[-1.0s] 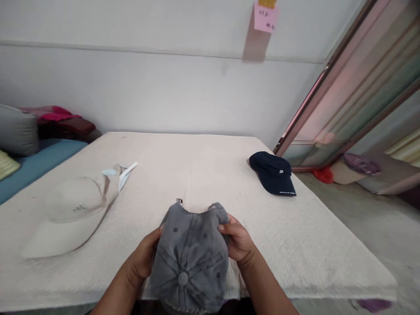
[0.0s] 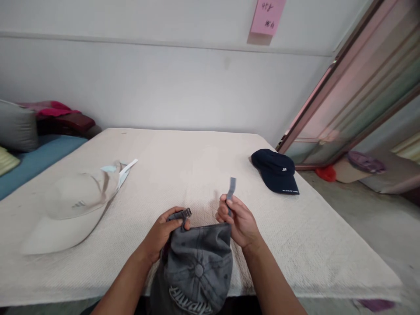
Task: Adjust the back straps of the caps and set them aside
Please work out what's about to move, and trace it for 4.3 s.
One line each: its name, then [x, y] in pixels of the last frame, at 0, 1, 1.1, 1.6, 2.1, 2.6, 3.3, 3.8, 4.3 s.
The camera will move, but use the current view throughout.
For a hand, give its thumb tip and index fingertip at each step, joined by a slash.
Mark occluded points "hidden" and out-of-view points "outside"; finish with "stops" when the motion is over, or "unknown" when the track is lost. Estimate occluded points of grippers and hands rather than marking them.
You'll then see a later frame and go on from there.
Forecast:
gray baseball cap: [197, 267] [193, 274] [193, 274] [191, 274] [191, 273] [191, 274] [192, 276] stops
left hand: [186, 220]/[187, 213] [191, 218]/[192, 219] [189, 217]/[190, 219] [184, 214]/[184, 219] [183, 214]/[184, 217] [186, 217]/[184, 223] [187, 219]/[187, 220] [188, 220]/[187, 220] [189, 222]/[190, 225]
right hand: [225, 201]/[222, 200] [192, 213]/[193, 219] [195, 210]/[193, 218] [195, 219]/[194, 226] [197, 220]/[195, 226] [193, 217]/[194, 222] [193, 219]/[194, 224] stops

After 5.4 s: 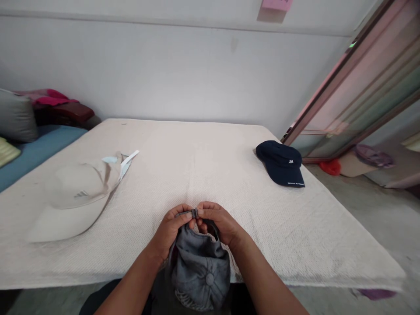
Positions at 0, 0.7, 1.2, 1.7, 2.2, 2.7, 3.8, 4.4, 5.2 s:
right hand: [198, 211]/[200, 216] [198, 216]/[200, 220] [199, 214]/[200, 215] [202, 210]/[202, 210] [198, 211]/[199, 210] [198, 211]/[199, 211] [194, 212]/[193, 211] [196, 209]/[198, 212] [199, 208]/[201, 210]

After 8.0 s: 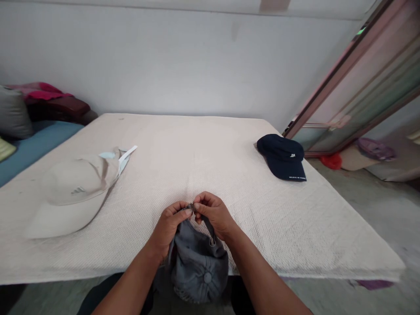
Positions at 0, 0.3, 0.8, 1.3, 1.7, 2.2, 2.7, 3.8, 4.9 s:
right hand: [194, 204]/[197, 204] [193, 205]/[196, 204] [193, 209]/[194, 208] [193, 209]/[193, 207] [195, 208]/[193, 207] [197, 208]/[198, 209] [199, 204]/[202, 207] [201, 213]/[202, 210] [204, 214]/[200, 215]

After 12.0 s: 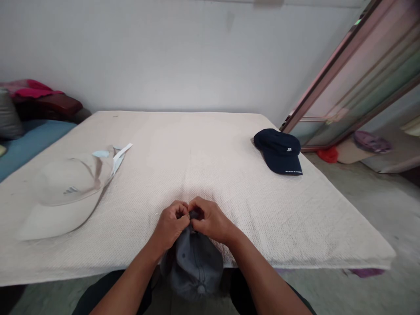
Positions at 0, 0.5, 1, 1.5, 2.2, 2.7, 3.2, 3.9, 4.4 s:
gray baseball cap: [194, 260] [194, 258] [192, 255] [181, 238] [200, 244] [207, 247] [208, 251] stops
left hand: [187, 218]/[186, 218] [189, 214]/[186, 215] [185, 207]/[183, 210] [156, 185]/[157, 185] [195, 191]/[192, 194] [200, 191]/[198, 196] [201, 197]/[199, 201] [201, 202]/[201, 204] [200, 204]/[199, 205]
right hand: [194, 221]/[191, 215] [194, 216]/[190, 211] [193, 213]/[191, 207] [200, 189]/[199, 193] [218, 183]/[211, 179] [205, 195]/[202, 189] [201, 200]/[198, 197] [203, 203]/[204, 203] [201, 203]/[203, 203]

